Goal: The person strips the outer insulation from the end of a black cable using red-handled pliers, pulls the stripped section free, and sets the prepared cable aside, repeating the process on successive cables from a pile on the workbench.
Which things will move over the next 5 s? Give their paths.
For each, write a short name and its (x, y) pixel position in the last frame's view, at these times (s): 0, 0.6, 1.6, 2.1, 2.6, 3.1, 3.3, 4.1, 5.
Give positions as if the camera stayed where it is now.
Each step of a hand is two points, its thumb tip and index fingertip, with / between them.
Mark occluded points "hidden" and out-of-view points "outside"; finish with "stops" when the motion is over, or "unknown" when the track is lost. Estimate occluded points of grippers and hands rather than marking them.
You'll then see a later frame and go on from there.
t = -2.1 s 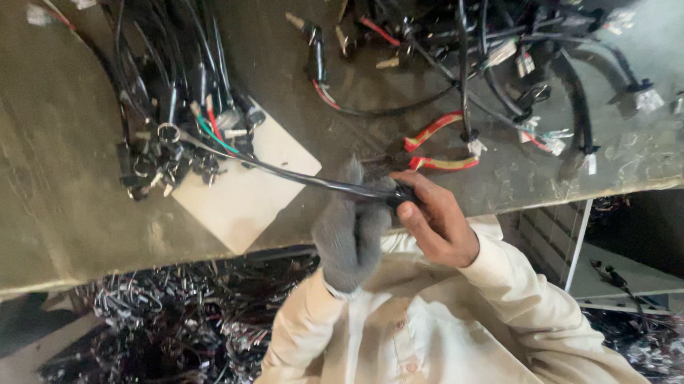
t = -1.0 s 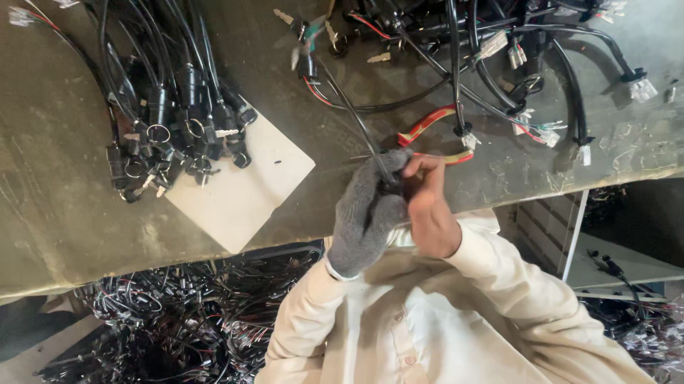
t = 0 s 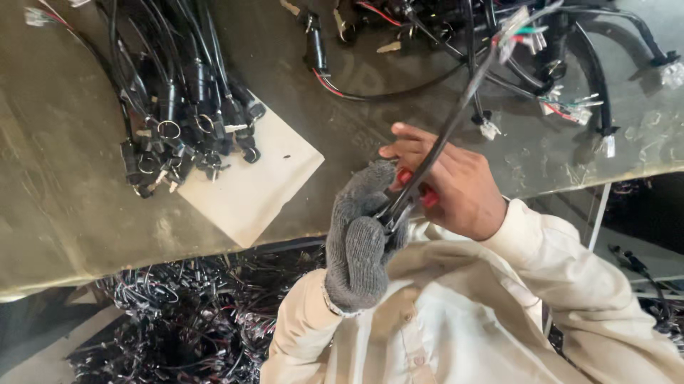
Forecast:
red and yellow handled pliers: (415, 190) (408, 195) (407, 196) (394, 179) (415, 143) stops
black cable with key switch: (440, 144) (397, 138) (417, 129) (404, 110) (159, 73) (159, 73) hidden hidden hidden
black cable with key switch: hidden hidden hidden hidden hidden (447, 149) (464, 133) (420, 210) (296, 186)
left hand: (393, 232)/(382, 186) (392, 222)/(363, 173) (388, 214)/(359, 166) (376, 208)/(339, 160) (339, 158)/(287, 107) (433, 231)/(425, 195) (420, 204)/(415, 182) (440, 253)/(445, 240) (362, 194)/(356, 173)
right hand: (420, 189)/(406, 167) (412, 206)/(412, 177) (390, 194)/(415, 185) (385, 187)/(396, 158) (500, 14)/outside (464, 151)/(472, 105) (446, 188)/(424, 194) (469, 272)/(409, 211) (408, 203)/(400, 184)

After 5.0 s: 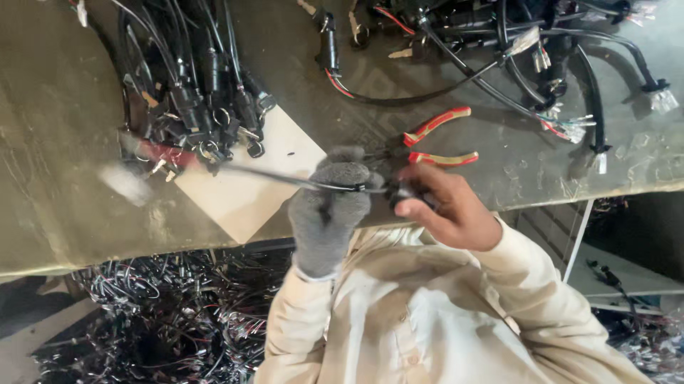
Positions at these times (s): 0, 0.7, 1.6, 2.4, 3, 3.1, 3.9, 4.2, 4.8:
red and yellow handled pliers: (420, 147) (420, 147) (420, 147) (420, 147) (433, 182) (413, 188) (407, 193) (415, 199) (404, 191)
black cable with key switch: (299, 182) (295, 209) (321, 156) (332, 114) (417, 127) (440, 136) (402, 133) (413, 126) (445, 165)
left hand: (367, 193)/(362, 172) (399, 213)/(383, 199) (403, 221)/(409, 190) (368, 192)/(375, 158) (372, 218)/(382, 188) (378, 224)/(382, 189) (385, 219)/(358, 175) (370, 207)/(359, 177) (385, 240)/(386, 188)
right hand: (408, 205)/(400, 187) (407, 211)/(396, 181) (407, 213)/(411, 219) (384, 224)/(396, 172) (419, 196)/(412, 166) (405, 193)/(408, 171) (400, 210)/(414, 179) (409, 208)/(423, 188) (374, 203)/(403, 184)

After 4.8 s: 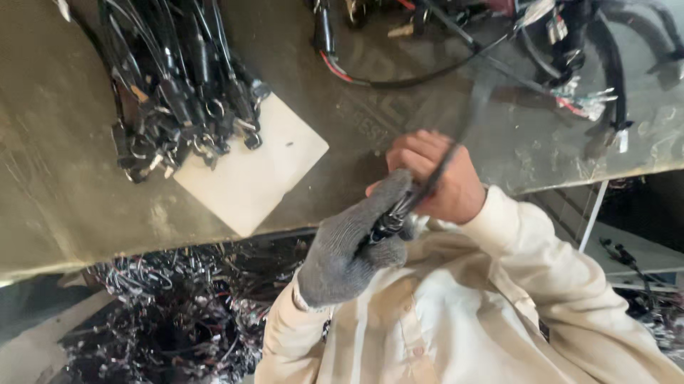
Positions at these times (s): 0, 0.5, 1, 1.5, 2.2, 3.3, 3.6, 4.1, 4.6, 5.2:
red and yellow handled pliers: (408, 180) (398, 173) (436, 137) stops
black cable with key switch: (451, 151) (410, 104) (166, 45) hidden hidden hidden hidden hidden hidden hidden
black cable with key switch: (393, 84) (393, 84) (394, 75) (444, 125) (380, 212) (349, 134) (336, 191) (310, 186) (323, 146) (322, 190)
left hand: (390, 232)/(389, 178) (354, 199)/(337, 149) (334, 135)/(295, 78) (427, 219)/(416, 189) (287, 201)/(339, 183) (376, 186)/(380, 159) (395, 184)/(382, 162) (403, 195)/(384, 176) (387, 182)/(346, 135) (376, 205)/(386, 165)
right hand: (378, 192)/(407, 172) (395, 185)/(402, 154) (393, 87)/(390, 67) (463, 147)/(423, 137) (387, 210)/(393, 193) (407, 193)/(392, 172) (415, 181)/(419, 143) (418, 189)/(404, 165) (398, 192)/(392, 162) (406, 218)/(401, 218)

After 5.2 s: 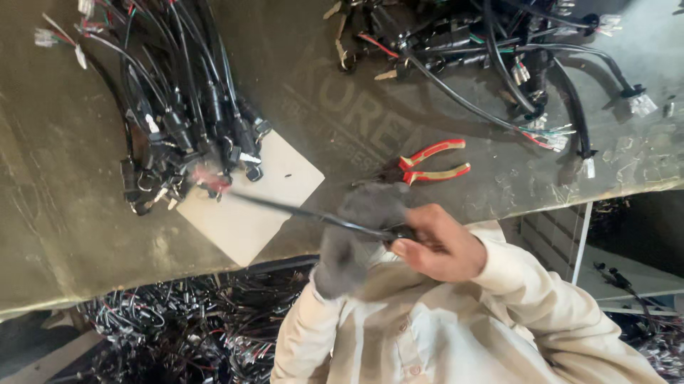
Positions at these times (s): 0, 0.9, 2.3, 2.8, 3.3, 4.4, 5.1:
red and yellow handled pliers: (417, 169) (417, 169) (416, 205) (410, 208) (402, 216) (413, 160) (413, 160)
black cable with key switch: (318, 217) (329, 199) (430, 158) (387, 142) (404, 131) (154, 107) hidden
left hand: (370, 230)/(378, 193) (405, 242)/(406, 236) (396, 249)/(384, 194) (389, 230)/(356, 195) (371, 216)/(357, 191) (252, 154)/(147, 140) (414, 214)/(419, 212)
right hand: (399, 242)/(395, 243) (408, 251)/(384, 236) (391, 209)/(408, 187) (408, 220)/(414, 195) (390, 231)/(406, 204) (481, 42)/outside (457, 169)/(452, 149)

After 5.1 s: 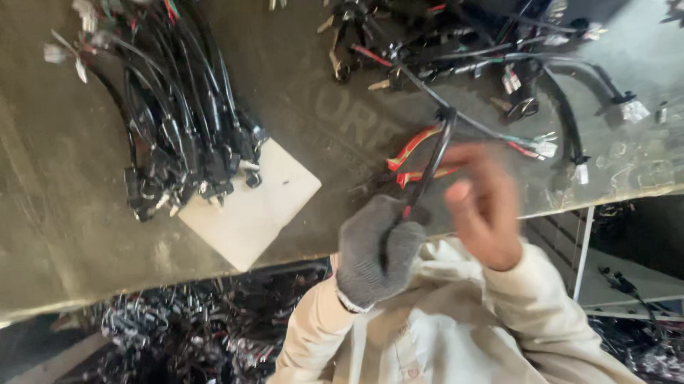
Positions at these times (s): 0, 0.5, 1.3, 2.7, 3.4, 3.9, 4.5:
black cable with key switch: (432, 165) (477, 183) (419, 216) (326, 219) (322, 220) (340, 181) (342, 309)
left hand: (407, 220)/(412, 217) (411, 255)/(397, 212) (371, 251)/(388, 228) (378, 218)/(368, 193) (392, 226)/(378, 209) (397, 215)/(373, 181) (395, 267)/(400, 242)
right hand: (446, 176)/(443, 156) (453, 243)/(414, 218) (410, 238)/(405, 233) (396, 212)/(391, 181) (398, 228)/(391, 199) (404, 209)/(396, 212) (401, 256)/(384, 259)

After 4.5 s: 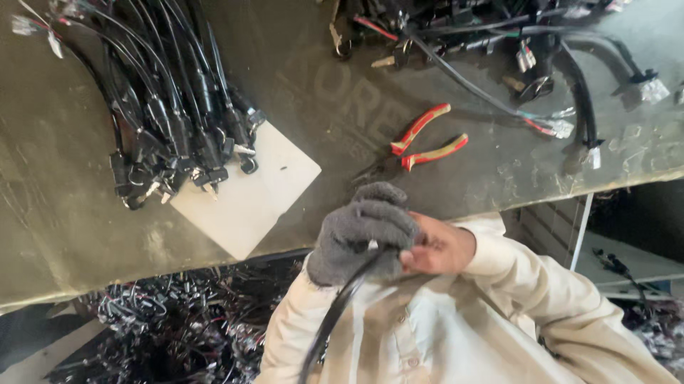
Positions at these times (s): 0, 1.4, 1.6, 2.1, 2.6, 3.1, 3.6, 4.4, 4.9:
red and yellow handled pliers: (413, 151) (416, 189) (414, 195) (405, 195) (417, 197) (425, 201) (412, 146) (419, 145) (419, 145)
black cable with key switch: (344, 299) (389, 129) (401, 134) (326, 150) (394, 122) (406, 137) (150, 79) (126, 58) (126, 58)
left hand: (399, 256)/(404, 231) (391, 228)/(380, 186) (398, 237)/(384, 184) (389, 221)/(358, 181) (387, 212)/(360, 172) (396, 249)/(392, 187) (214, 163)/(168, 121) (185, 138)/(86, 121) (408, 226)/(388, 180)
right hand: (403, 244)/(386, 246) (407, 205)/(409, 167) (405, 196)/(422, 179) (408, 205)/(404, 178) (413, 205)/(426, 183) (408, 214)/(405, 181) (395, 140)/(426, 87) (458, 57)/(457, 30) (503, 93)/(527, 71)

